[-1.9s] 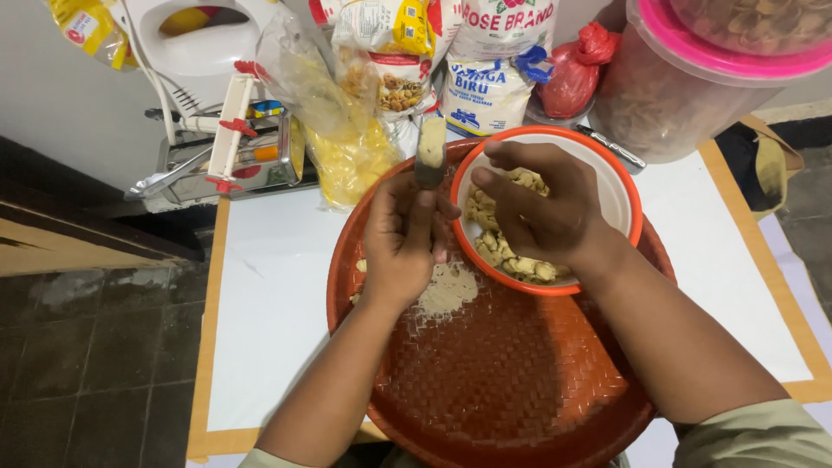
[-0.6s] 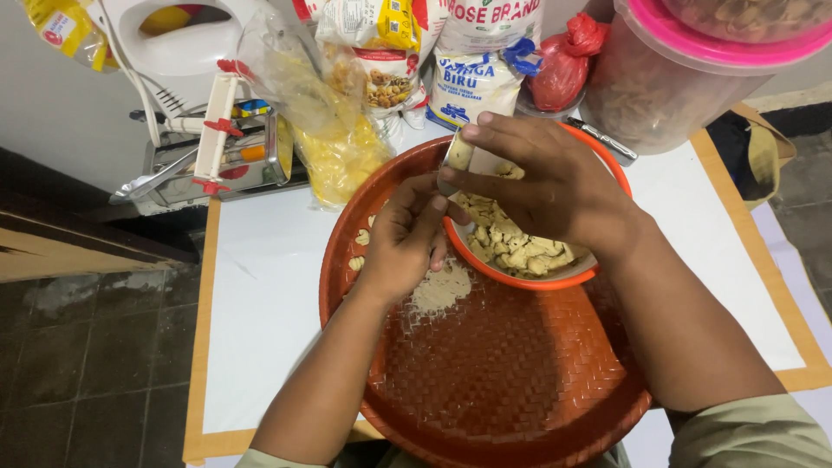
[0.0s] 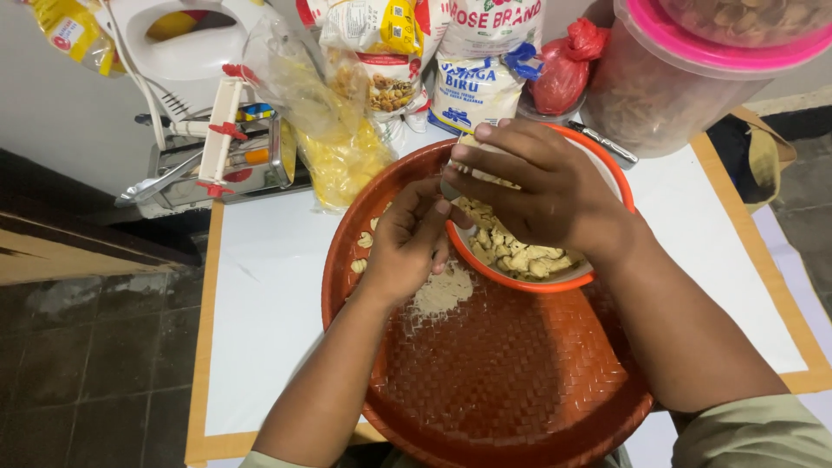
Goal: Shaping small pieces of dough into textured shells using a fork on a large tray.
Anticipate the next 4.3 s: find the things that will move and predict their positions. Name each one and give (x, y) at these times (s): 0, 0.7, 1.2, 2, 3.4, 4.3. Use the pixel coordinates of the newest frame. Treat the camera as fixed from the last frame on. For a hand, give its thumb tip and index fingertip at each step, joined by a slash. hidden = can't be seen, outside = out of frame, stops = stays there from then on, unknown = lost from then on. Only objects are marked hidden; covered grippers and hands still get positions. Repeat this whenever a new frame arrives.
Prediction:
metal fork: (451, 186) (457, 190) (460, 192) (467, 183) stops
small piece of dough: (468, 146) (475, 147) (481, 150) (491, 155) (494, 146) (497, 149)
right hand: (479, 197)/(451, 178) (507, 166)/(478, 141) (518, 163)/(475, 151) (488, 168)/(508, 154) (494, 152)/(496, 137) (489, 162)/(502, 133)

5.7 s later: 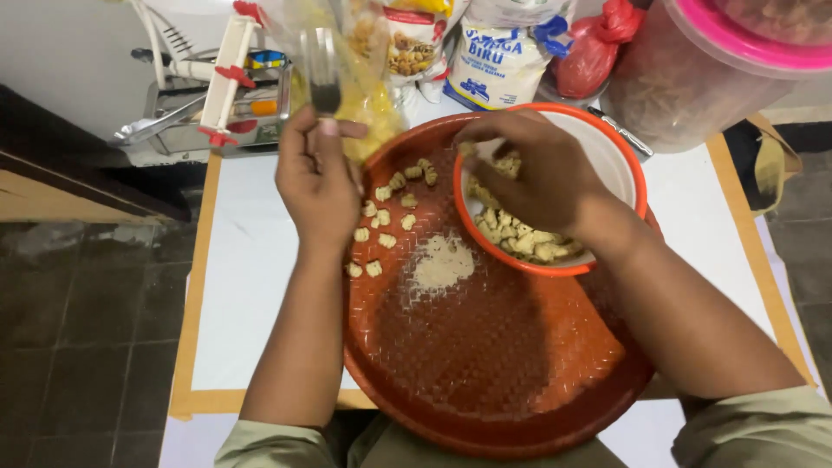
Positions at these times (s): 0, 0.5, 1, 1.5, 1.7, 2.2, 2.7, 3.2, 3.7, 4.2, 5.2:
metal fork: (325, 99) (338, 109) (352, 110) (359, 113) (359, 115) (368, 119) (369, 119) (383, 123) (383, 124) (391, 127) (481, 131)
small piece of dough: (465, 149) (443, 177) (426, 198) (426, 198) (426, 198) (426, 198) (426, 198) (426, 198) (426, 198) (426, 198) hidden
left hand: (329, 127)/(324, 114) (332, 136)/(340, 122) (342, 136)/(352, 120) (349, 140)/(359, 122) (351, 139)/(360, 123) (357, 141)/(369, 124) (356, 140)/(368, 126) (375, 144)/(386, 126) (373, 144)/(386, 127) (377, 146)/(393, 134) (464, 150)/(484, 139)
right hand: (469, 159)/(460, 141) (433, 188)/(418, 172) (400, 187)/(405, 165) (506, 173)/(494, 164) (511, 174)/(498, 165) (522, 168)/(526, 166) (531, 165)/(538, 163) (555, 144)/(553, 158) (507, 165)/(513, 168) (539, 172)/(536, 165) (550, 81)/(534, 104)

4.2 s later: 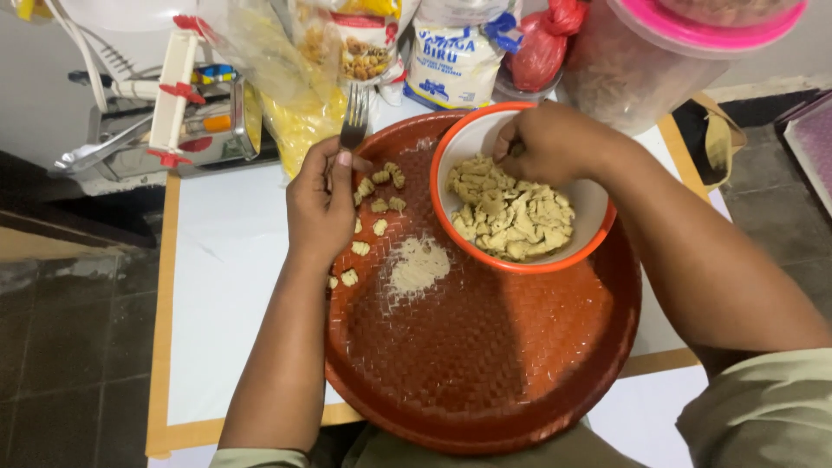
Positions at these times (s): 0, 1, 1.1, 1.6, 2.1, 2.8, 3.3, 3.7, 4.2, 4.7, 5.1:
metal fork: (351, 135) (442, 132) (451, 127) (455, 140) (447, 142) (451, 152) (458, 157) (452, 156) (457, 161) (458, 172) (457, 180)
small piece of dough: hidden hidden hidden hidden (493, 131) (512, 99) (509, 101) (517, 113) (514, 126) (482, 158) (479, 173)
left hand: (339, 155)/(354, 141) (427, 153)/(445, 140) (435, 147)/(451, 133) (440, 161)/(457, 150) (432, 160)/(452, 149) (435, 171)/(456, 160) (440, 175)/(460, 160) (436, 174)/(458, 159) (438, 173)/(460, 170) (438, 182)/(458, 181) (449, 178)/(462, 189)
right hand: (504, 167)/(501, 161) (504, 77)/(492, 101) (501, 75)/(495, 110) (510, 126)/(498, 122) (496, 134)/(485, 123) (506, 105)/(505, 78) (505, 106)/(499, 82) (506, 114)/(521, 95) (497, 129)/(506, 106) (474, 171)/(473, 146) (464, 189)/(465, 165)

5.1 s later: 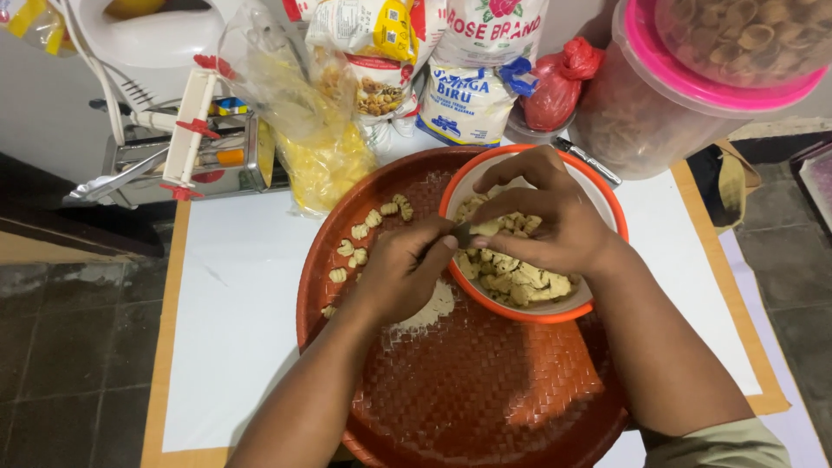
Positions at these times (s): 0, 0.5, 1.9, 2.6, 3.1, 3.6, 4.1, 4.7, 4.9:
metal fork: (464, 231) (455, 234) (433, 207) (443, 205) (459, 234) (451, 226) (447, 235) (459, 238) (438, 220)
small piece of dough: (486, 227) (480, 235) hidden (502, 196) (475, 225) (468, 225) (463, 226) (469, 224) (446, 215)
left hand: (456, 230)/(468, 239) (457, 232)/(443, 268) (407, 205)/(437, 241) (424, 206)/(444, 240) (453, 221)/(454, 246) (458, 231)/(448, 250) (465, 240)/(432, 273) (446, 220)/(414, 278) (436, 208)/(423, 269)
right hand: (470, 243)/(472, 219) (472, 243)/(470, 228) (519, 176)/(519, 189) (489, 202)/(515, 187) (470, 229)/(471, 213) (468, 228)/(468, 218) (462, 243)/(466, 232) (483, 208)/(483, 203) (512, 187)/(511, 183)

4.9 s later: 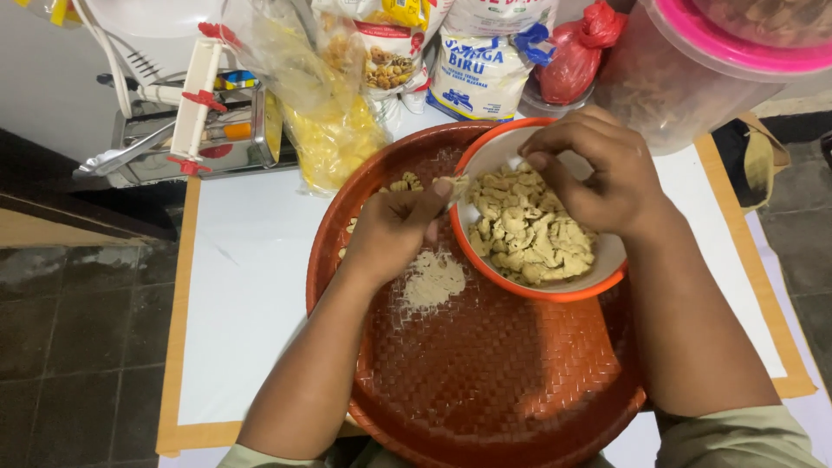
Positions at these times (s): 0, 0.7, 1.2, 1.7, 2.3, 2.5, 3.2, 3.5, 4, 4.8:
metal fork: (450, 192) (470, 224) (473, 244) (473, 234) (477, 229) (478, 232) (481, 245) (478, 236) (485, 224) (458, 198)
small piece of dough: (459, 187) (481, 211) (498, 232) (499, 230) (505, 224) (507, 225) (506, 234) (506, 235) (506, 219) (468, 179)
left hand: (448, 179)/(434, 243) (455, 199)/(469, 241) (464, 223)/(463, 278) (483, 236)/(462, 278) (477, 223)/(471, 271) (480, 227)/(484, 271) (478, 233)/(480, 274) (483, 237)/(472, 278) (491, 228)/(473, 279) (453, 203)/(466, 236)
right hand: (528, 157)/(527, 153) (473, 229)/(470, 195) (494, 246)/(490, 226) (488, 249)/(483, 235) (486, 247)/(479, 226) (488, 246)/(485, 234) (492, 251)/(487, 239) (491, 254)/(484, 236) (503, 232)/(495, 212) (480, 207)/(471, 168)

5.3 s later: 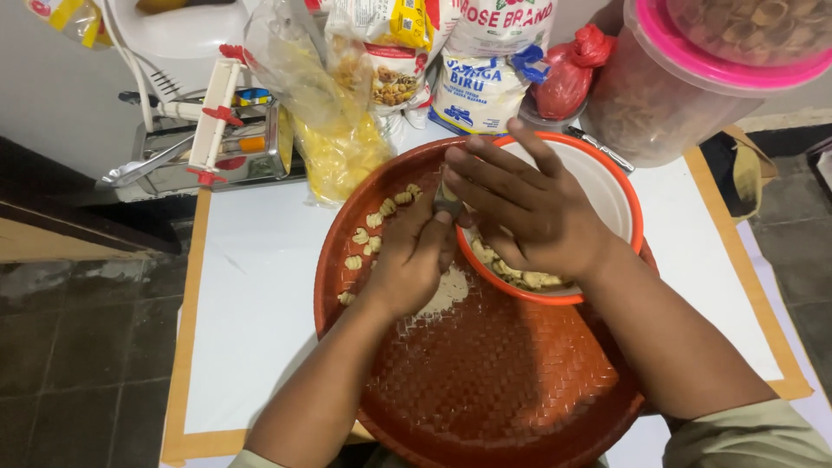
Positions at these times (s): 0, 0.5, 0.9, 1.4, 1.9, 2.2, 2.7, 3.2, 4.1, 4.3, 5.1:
metal fork: (446, 205) (449, 209) (458, 216) (458, 212) (490, 254) (492, 265) (498, 253) (494, 247) (440, 209) (442, 207) (486, 232)
small piece of dough: (450, 186) (459, 179) (468, 184) (467, 193) (513, 236) (521, 242) (518, 241) (508, 230) (429, 178) (405, 186) (452, 233)
left hand: (443, 212)/(464, 212) (448, 219)/(469, 203) (456, 222)/(486, 208) (454, 219)/(473, 238) (483, 257)/(486, 281) (488, 263)/(493, 295) (498, 258)/(484, 295) (486, 236)/(492, 280) (453, 216)/(473, 185) (415, 201)/(415, 149) (468, 235)/(475, 223)
right hand: (483, 209)/(450, 179) (486, 208)/(447, 188) (472, 210)/(446, 200) (507, 187)/(468, 172) (509, 255)/(492, 236) (505, 264)/(504, 258) (518, 261)/(509, 250) (519, 221)/(509, 200) (455, 235)/(445, 249) (486, 227)/(461, 242) (530, 229)/(512, 233)

